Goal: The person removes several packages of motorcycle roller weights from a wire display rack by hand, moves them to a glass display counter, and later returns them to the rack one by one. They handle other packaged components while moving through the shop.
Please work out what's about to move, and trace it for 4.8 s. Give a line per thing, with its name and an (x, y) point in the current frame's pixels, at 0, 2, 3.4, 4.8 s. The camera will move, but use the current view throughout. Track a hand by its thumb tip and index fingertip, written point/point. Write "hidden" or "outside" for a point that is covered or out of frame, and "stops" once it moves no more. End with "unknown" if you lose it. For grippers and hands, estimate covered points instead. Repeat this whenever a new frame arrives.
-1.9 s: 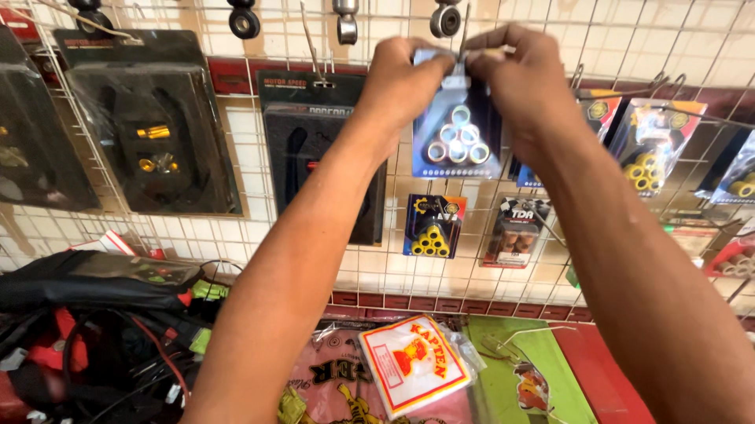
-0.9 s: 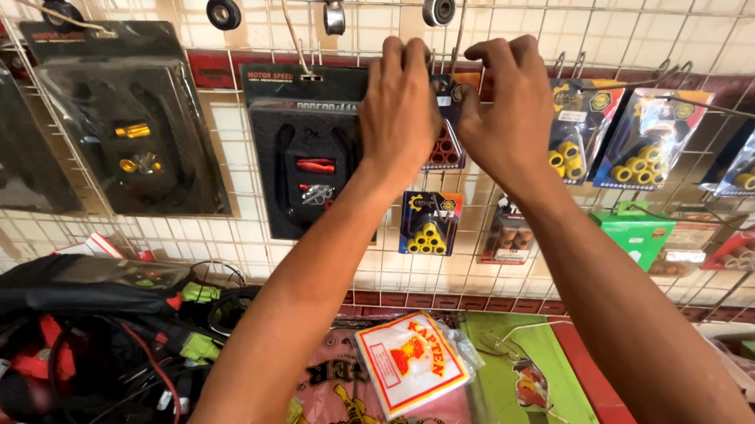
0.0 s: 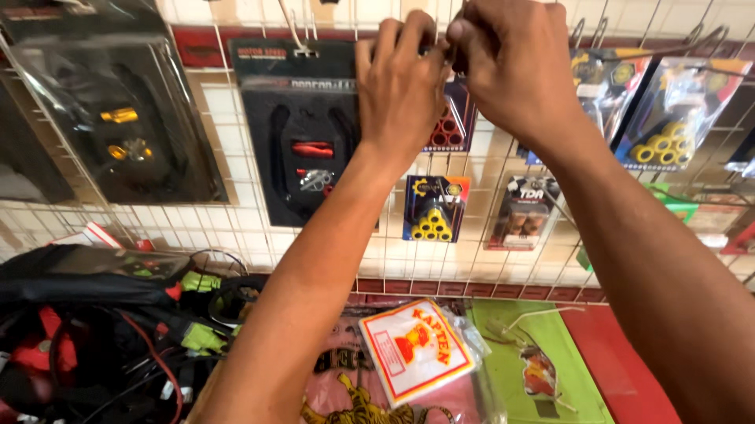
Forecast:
right hand: (467, 22)/(467, 39) (741, 307)/outside outside outside

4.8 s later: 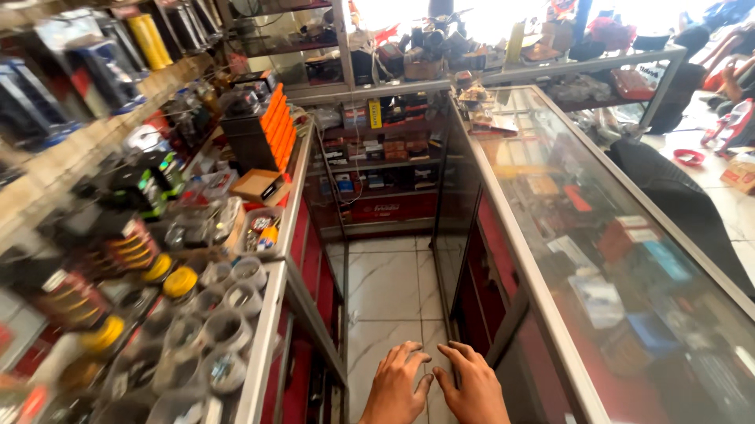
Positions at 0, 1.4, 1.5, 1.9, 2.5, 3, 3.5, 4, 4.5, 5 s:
grey blister pack with red hook: hidden (463, 78) (463, 78) (463, 78) (463, 78) (463, 78) (464, 78) (464, 78) (453, 64) (420, 79)
left hand: (429, 380)/(426, 358) (394, 161)/(394, 155) (400, 150)/(400, 144) (410, 131)/(411, 125) (426, 83)/(429, 80) (444, 63)/(444, 64) (461, 69)/(459, 75) (462, 70)/(460, 75) (448, 58)/(449, 64) (418, 65)/(419, 69)
right hand: (437, 368)/(442, 344) (403, 158)/(406, 149) (409, 146)/(412, 137) (416, 134)/(420, 126) (423, 96)/(430, 92) (436, 93)/(440, 96) (443, 84)/(444, 89) (446, 78)/(445, 82) (443, 76)/(440, 80) (426, 88)/(420, 93)

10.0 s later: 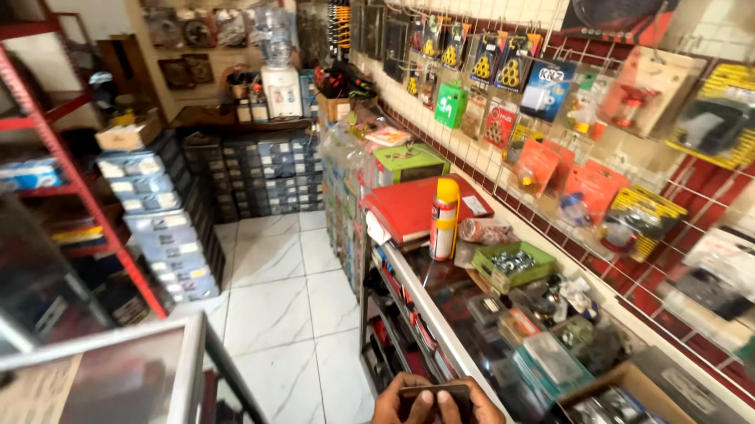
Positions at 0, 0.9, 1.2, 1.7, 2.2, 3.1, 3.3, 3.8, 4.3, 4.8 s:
grey blister pack with red hook: (433, 404) (385, 265) (408, 225) (460, 170) (462, 21) outside outside outside outside outside
left hand: (427, 388)/(426, 391) (383, 250)/(381, 258) (404, 213)/(403, 214) (444, 146)/(452, 148) (473, 5)/(491, 6) outside outside outside stops
right hand: (443, 391)/(441, 391) (400, 269)/(400, 269) (427, 236)/(429, 233) (506, 200)/(514, 200) (502, 10)/(508, 16) outside outside outside outside outside

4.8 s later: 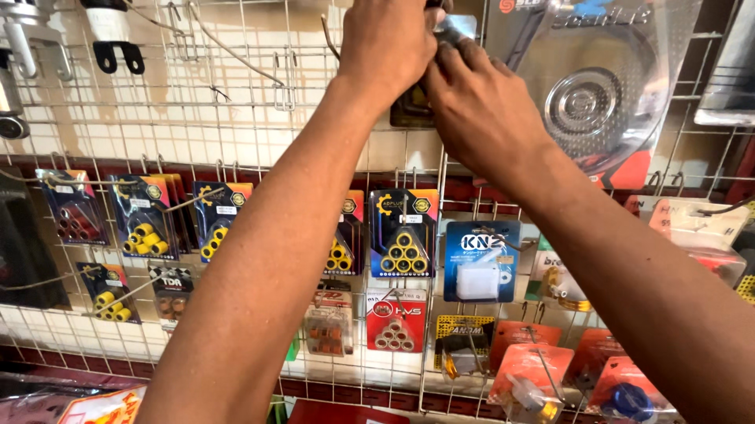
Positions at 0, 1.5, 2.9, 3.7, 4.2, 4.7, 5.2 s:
left hand: (438, 14)/(429, 10) (465, 178)/(495, 117) unknown
right hand: (453, 102)/(441, 66) (540, 162)/(548, 79) unknown

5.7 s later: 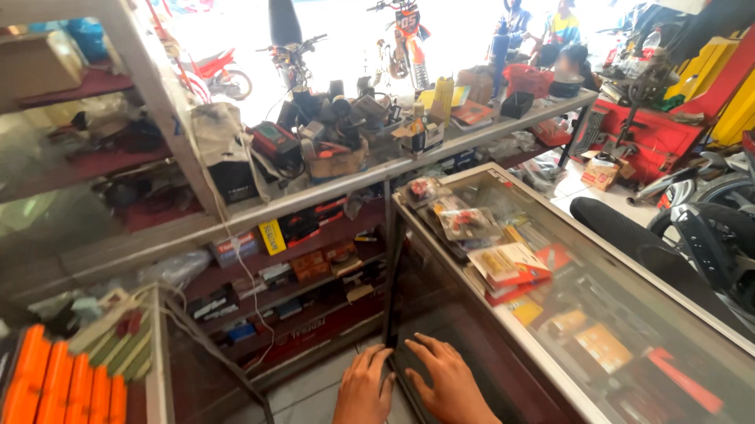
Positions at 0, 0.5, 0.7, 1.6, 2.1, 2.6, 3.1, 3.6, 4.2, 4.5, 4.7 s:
black blister pack with red part: (421, 191) (421, 191) (421, 191) (421, 191) (425, 189) (418, 182) (445, 221) (500, 337) outside outside outside
left hand: (392, 379)/(389, 349) (378, 273)/(381, 254) (383, 234)/(385, 220) (410, 171)/(408, 170) (416, 177)/(418, 181) (404, 172)/(413, 172) (439, 191)/(459, 193) (522, 310)/(528, 308) outside outside outside
right hand: (409, 374)/(408, 341) (387, 267)/(388, 245) (390, 244)/(392, 222) (395, 190)/(419, 174) (394, 195)/(416, 181) (397, 179)/(421, 167) (440, 226)/(466, 221) (499, 360)/(529, 356) outside outside outside

